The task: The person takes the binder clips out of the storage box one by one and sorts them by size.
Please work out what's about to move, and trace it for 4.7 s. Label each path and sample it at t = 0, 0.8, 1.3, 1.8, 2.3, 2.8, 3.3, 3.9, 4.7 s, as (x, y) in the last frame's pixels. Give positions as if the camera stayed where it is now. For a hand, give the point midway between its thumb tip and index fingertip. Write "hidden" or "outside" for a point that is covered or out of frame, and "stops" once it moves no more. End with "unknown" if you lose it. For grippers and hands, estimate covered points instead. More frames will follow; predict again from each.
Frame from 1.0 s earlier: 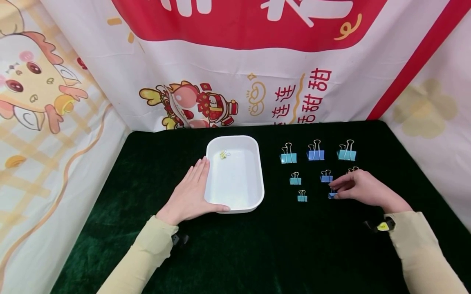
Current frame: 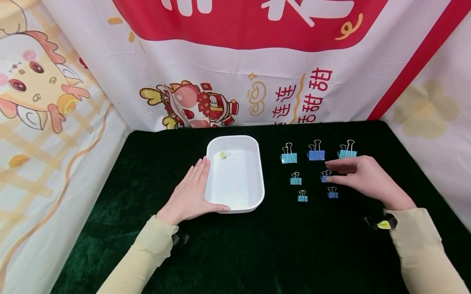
right hand: (322, 172) (286, 170) (267, 173) (249, 170) (230, 155) (221, 143) (220, 146) (222, 151) (217, 154)

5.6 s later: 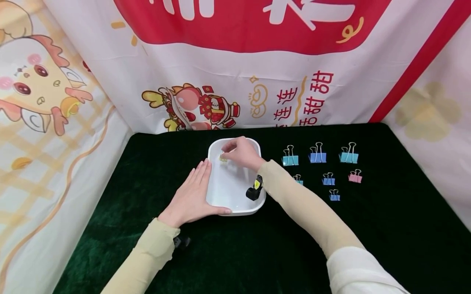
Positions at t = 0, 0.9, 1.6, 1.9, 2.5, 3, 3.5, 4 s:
small yellow binder clip: (224, 158) (241, 140) (273, 144) (294, 148) (331, 163) (354, 182) (359, 194) hidden
right hand: (218, 153) (236, 139) (271, 140) (291, 144) (329, 159) (351, 177) (356, 189) unknown

